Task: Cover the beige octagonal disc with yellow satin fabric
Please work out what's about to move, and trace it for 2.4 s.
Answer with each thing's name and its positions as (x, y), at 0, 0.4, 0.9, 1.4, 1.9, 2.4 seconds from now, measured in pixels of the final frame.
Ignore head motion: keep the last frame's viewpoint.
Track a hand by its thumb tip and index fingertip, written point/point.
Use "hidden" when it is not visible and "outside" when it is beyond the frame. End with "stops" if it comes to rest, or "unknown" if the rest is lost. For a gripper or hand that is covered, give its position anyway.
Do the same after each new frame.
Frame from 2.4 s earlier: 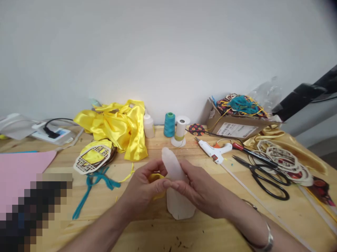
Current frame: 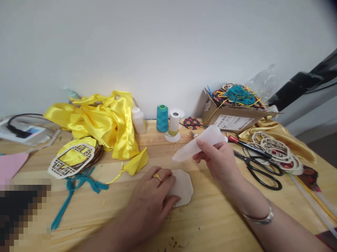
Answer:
translucent plastic glue bottle: (200, 144) (193, 157) (186, 160) (186, 160) (191, 155) (191, 155)
left hand: (175, 194)/(177, 181) (177, 206)/(179, 192) (178, 200)/(179, 191) stops
right hand: (196, 140)/(197, 145) (185, 161)/(191, 164) (178, 164)/(185, 168) (178, 163)/(185, 166) (183, 160)/(189, 162) (184, 159)/(190, 162)

